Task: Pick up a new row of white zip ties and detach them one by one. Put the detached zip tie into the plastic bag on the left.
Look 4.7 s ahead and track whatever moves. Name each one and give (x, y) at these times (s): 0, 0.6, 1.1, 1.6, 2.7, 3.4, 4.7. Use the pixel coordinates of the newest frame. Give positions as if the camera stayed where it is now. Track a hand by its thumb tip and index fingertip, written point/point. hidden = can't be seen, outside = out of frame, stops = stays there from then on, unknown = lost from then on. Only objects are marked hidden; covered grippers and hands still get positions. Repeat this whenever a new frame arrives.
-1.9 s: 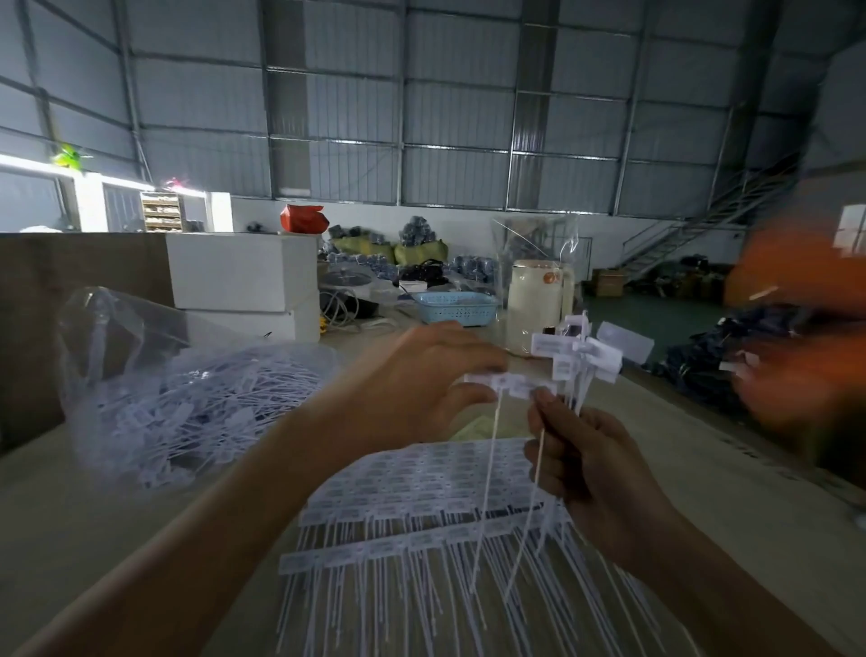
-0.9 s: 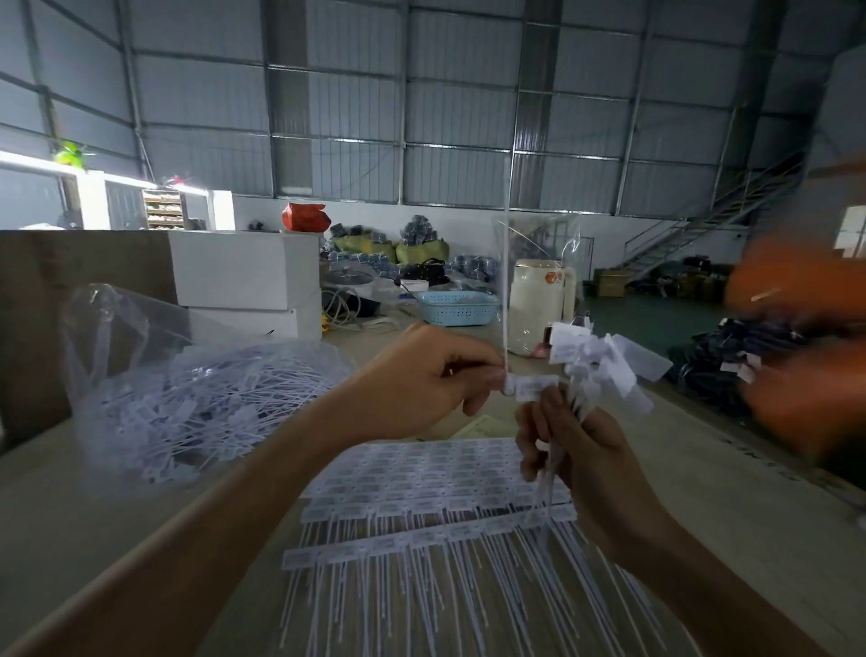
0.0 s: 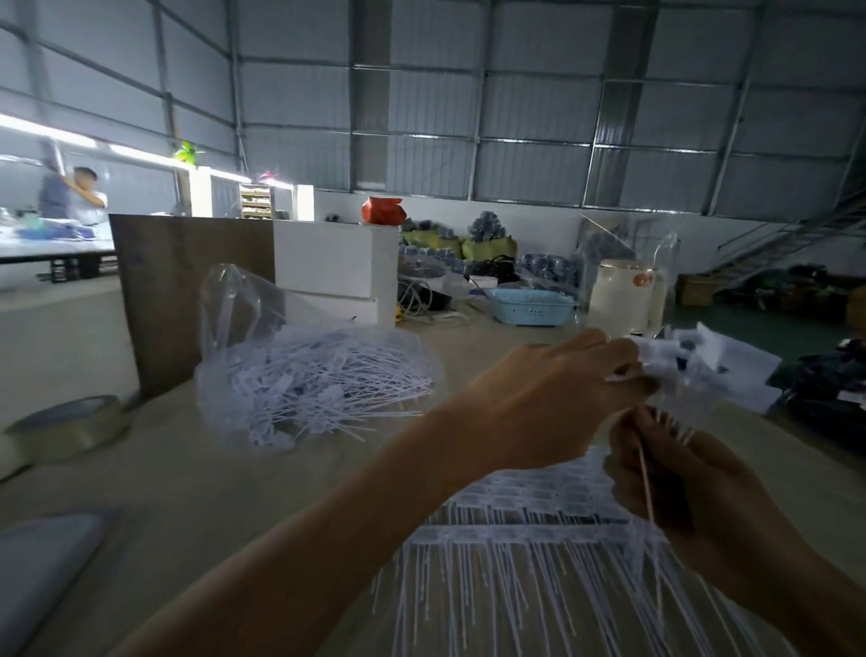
clear plastic bag of zip ties: (314, 368) (298, 364) (290, 359) (284, 349) (299, 360) (315, 384) (315, 384)
bunch of white zip ties: (683, 386) (636, 381) (311, 388) (329, 388) hidden hidden hidden
row of white zip ties: hidden hidden hidden hidden hidden (533, 464) (556, 492)
left hand: (594, 400)/(649, 378) (338, 400)/(339, 391) (317, 338)/(323, 284) (310, 333)/(317, 275) (326, 306)/(341, 300) (510, 477)/(510, 446) (581, 512)/(552, 493)
right hand: (631, 421)/(632, 455) (584, 393)/(562, 425) (324, 400)/(313, 376) (350, 382)/(347, 351) (317, 377)/(324, 372) (577, 499)/(562, 466) (604, 500)/(602, 497)

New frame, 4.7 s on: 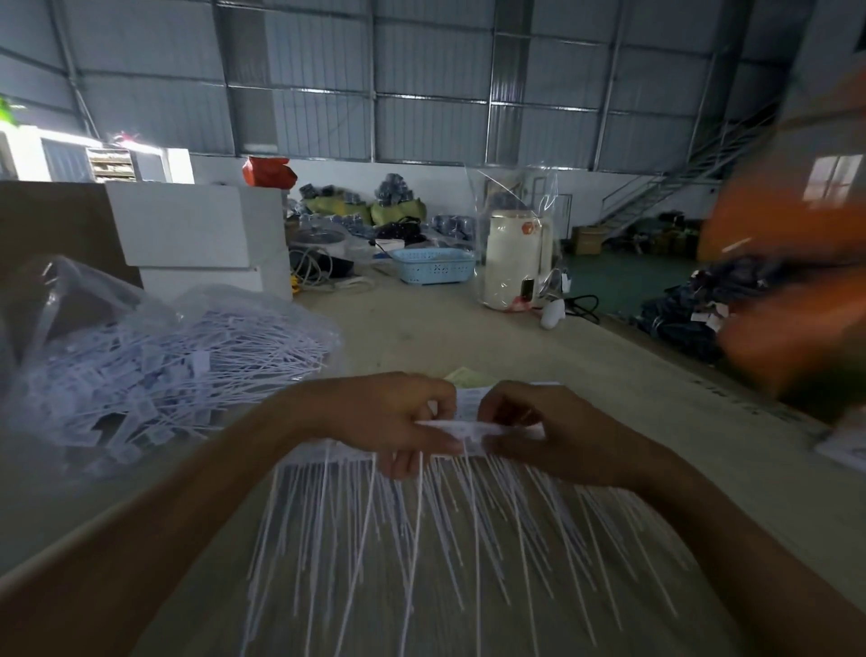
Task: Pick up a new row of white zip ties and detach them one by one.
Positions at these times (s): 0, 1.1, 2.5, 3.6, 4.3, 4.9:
row of white zip ties: (440, 433) (379, 415) (434, 390) (451, 378) (454, 384) (443, 382)
bunch of white zip ties: hidden hidden hidden hidden (507, 357) (521, 340)
left hand: (462, 447)/(436, 435) (414, 385)/(411, 374) (481, 385)/(463, 387) (503, 390)/(498, 347) (456, 376)/(438, 397) (478, 392)/(479, 374)
right hand: (484, 432)/(484, 430) (471, 409)/(451, 406) (509, 353)/(507, 348) (487, 356)/(474, 394) (501, 359)/(490, 381) (514, 351)/(527, 280)

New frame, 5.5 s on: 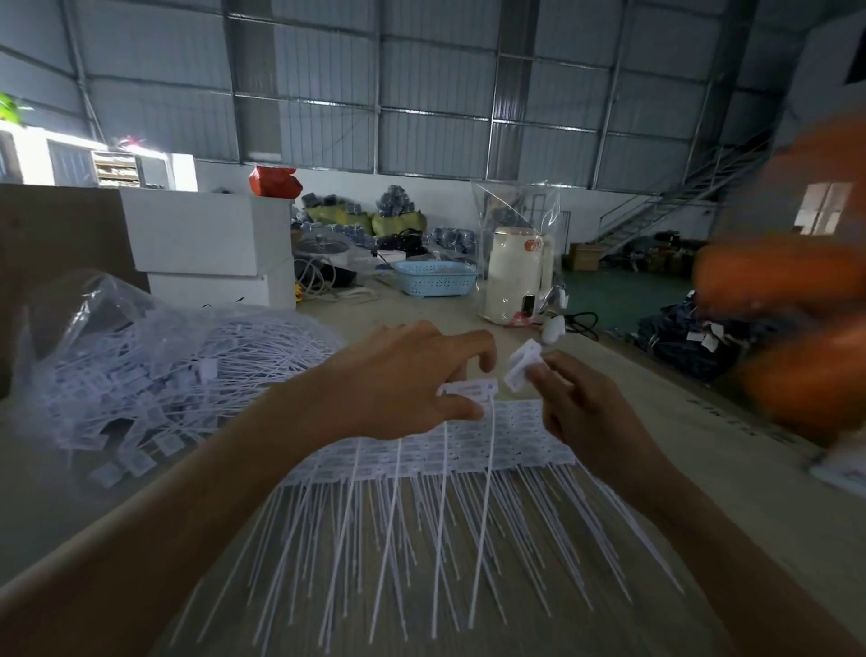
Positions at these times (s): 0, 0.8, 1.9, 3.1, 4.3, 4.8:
row of white zip ties: (453, 394) (462, 396) (454, 388) (450, 334) (473, 365) (465, 384)
bunch of white zip ties: (528, 366) (519, 367) (550, 357) (645, 323) (569, 346) (582, 344)
left hand: (489, 411)/(492, 368) (508, 419)/(504, 394) (500, 400)/(503, 375) (503, 341)/(490, 340) (501, 354)/(490, 358) (493, 365)/(499, 388)
right hand: (529, 367)/(519, 386) (501, 390)/(489, 416) (535, 357)/(536, 418) (633, 325)/(606, 360) (530, 361)/(511, 396) (563, 340)/(546, 383)

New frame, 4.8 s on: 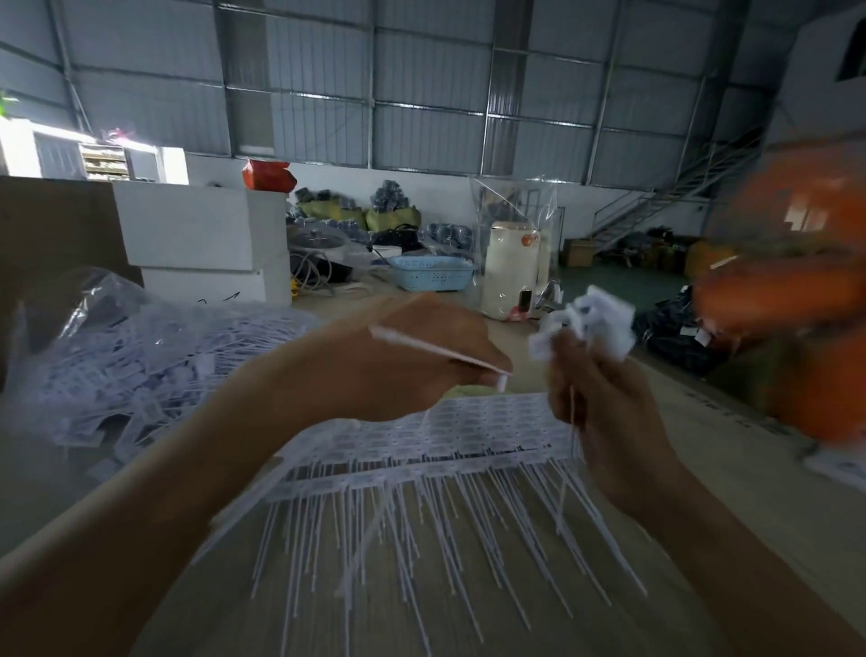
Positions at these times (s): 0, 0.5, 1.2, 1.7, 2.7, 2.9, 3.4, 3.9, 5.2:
row of white zip ties: (467, 377) (474, 365) (465, 356) (474, 360) (463, 352) (471, 363) (476, 349) (479, 357) (480, 356)
bunch of white zip ties: (585, 336) (561, 336) (583, 343) (565, 342) (571, 333) (542, 338) (574, 332) (557, 332) (583, 330)
left hand: (496, 358)/(501, 381) (523, 398)/(513, 347) (502, 371)/(505, 330) (496, 355)/(496, 355) (519, 377)/(521, 325) (515, 385)/(510, 350) (492, 360)/(506, 326) (490, 347)/(494, 350) (495, 377)/(511, 320)
right hand: (566, 333)/(548, 376) (538, 340)/(527, 399) (531, 358)/(535, 391) (532, 363)/(527, 401) (545, 342)/(542, 400) (513, 363)/(495, 413) (537, 358)/(532, 398) (538, 359)/(532, 410) (538, 352)/(543, 391)

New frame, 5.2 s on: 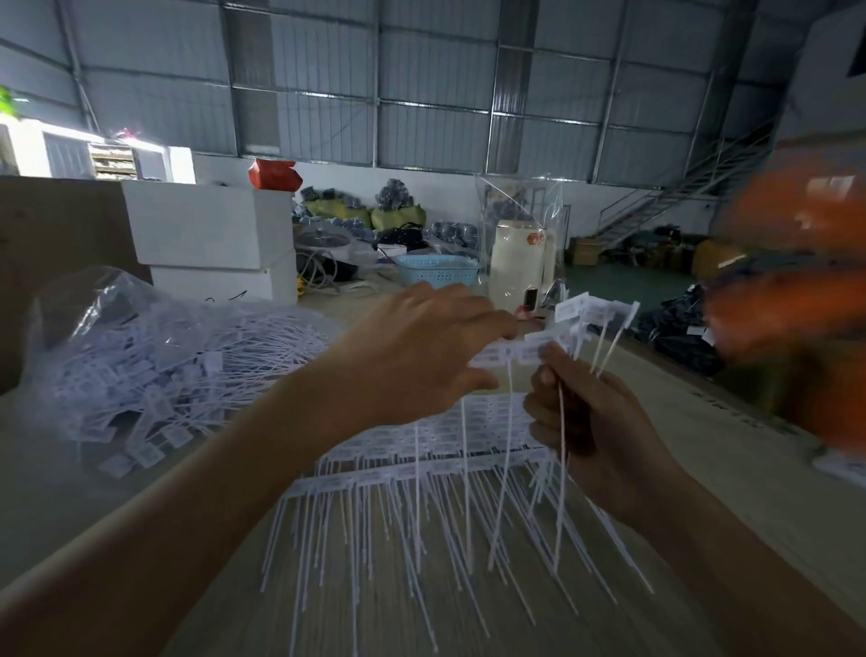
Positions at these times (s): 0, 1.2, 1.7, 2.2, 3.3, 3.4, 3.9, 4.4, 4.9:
row of white zip ties: (487, 355) (452, 363) (489, 351) (493, 372) (495, 362) (495, 361) (494, 357) (491, 352) (464, 349)
bunch of white zip ties: (590, 329) (565, 343) (587, 331) (567, 332) (582, 326) (581, 325) (578, 325) (560, 334) (549, 335)
left hand: (502, 376)/(518, 319) (477, 346)/(487, 357) (518, 378)/(526, 320) (531, 401)/(516, 348) (503, 357)/(496, 367) (500, 359)/(494, 370) (494, 357)/(499, 355) (499, 347)/(519, 339) (478, 350)/(486, 337)
right hand: (545, 352)/(549, 390) (539, 360)/(537, 409) (558, 347)/(549, 387) (524, 372)/(532, 406) (547, 356)/(534, 389) (547, 356)/(535, 389) (549, 351)/(540, 396) (539, 361)/(529, 391) (534, 365)/(517, 393)

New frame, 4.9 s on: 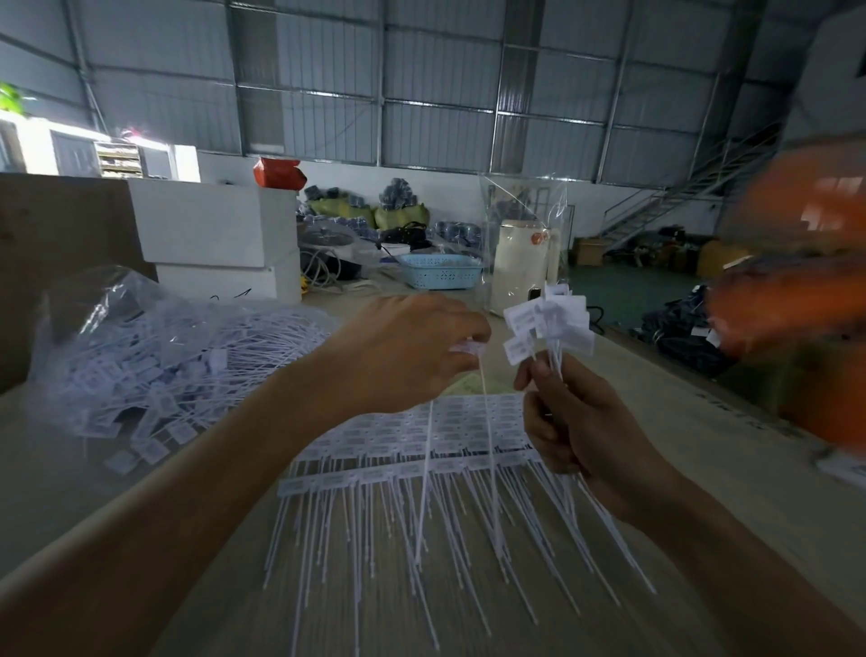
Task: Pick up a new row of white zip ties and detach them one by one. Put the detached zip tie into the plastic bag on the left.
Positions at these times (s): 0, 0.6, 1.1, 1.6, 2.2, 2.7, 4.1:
clear plastic bag of zip ties: (184, 366) (184, 366) (184, 366) (184, 366) (184, 366) (184, 366) (156, 346)
row of white zip ties: (467, 348) (502, 353) (520, 353) (512, 361) (504, 324) (519, 340) hidden
bunch of white zip ties: (552, 335) (565, 327) (584, 321) (579, 324) (575, 331) (551, 337) (219, 315)
left hand: (482, 349)/(489, 336) (510, 376)/(523, 339) (496, 341)/(493, 350) (491, 350)/(488, 374) (488, 323)/(511, 316) (518, 347)/(531, 317) (209, 323)/(213, 260)
right hand: (537, 364)/(520, 392) (535, 361)/(525, 393) (551, 355)/(545, 396) (549, 358)/(544, 401) (552, 358)/(540, 389) (535, 358)/(508, 394) (243, 334)/(232, 333)

